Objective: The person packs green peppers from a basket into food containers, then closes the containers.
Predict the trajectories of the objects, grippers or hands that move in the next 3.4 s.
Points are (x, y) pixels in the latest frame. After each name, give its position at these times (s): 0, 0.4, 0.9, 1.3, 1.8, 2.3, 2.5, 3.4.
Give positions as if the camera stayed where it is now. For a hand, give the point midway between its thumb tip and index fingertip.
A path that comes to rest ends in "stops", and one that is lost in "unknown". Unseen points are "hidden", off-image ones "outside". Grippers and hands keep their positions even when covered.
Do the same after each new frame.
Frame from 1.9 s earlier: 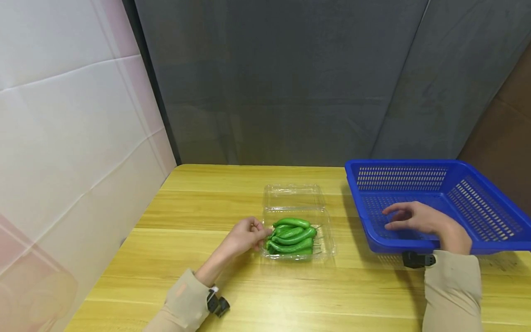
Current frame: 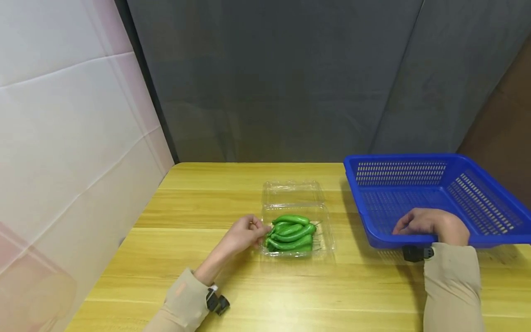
right hand: (384, 233) (381, 227) (396, 219) (403, 230) stops

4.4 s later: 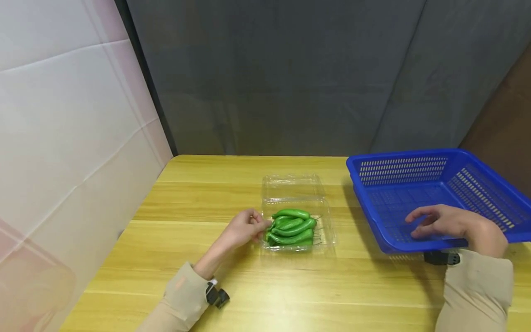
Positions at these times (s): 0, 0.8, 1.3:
right hand: (396, 228) (365, 203) (345, 199)

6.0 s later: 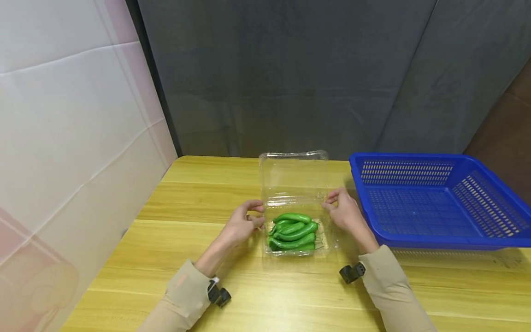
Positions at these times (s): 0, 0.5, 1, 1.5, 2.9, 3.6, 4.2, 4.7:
left hand: (252, 211) (249, 209) (247, 207) (243, 202) (244, 215) (243, 210) (244, 214) (245, 216)
right hand: (315, 199) (314, 200) (312, 200) (311, 198) (314, 216) stops

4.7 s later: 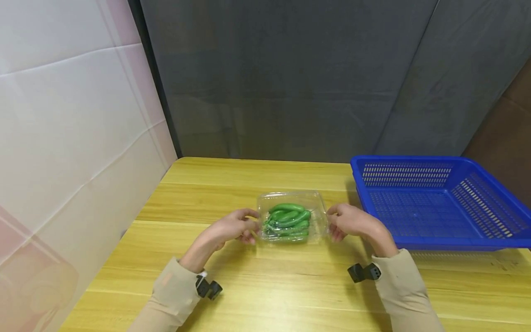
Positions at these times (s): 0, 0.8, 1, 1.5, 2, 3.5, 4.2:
clear plastic clamshell container with green peppers: (291, 218) (291, 212) (290, 212) (289, 209) (288, 206) (286, 205) hidden

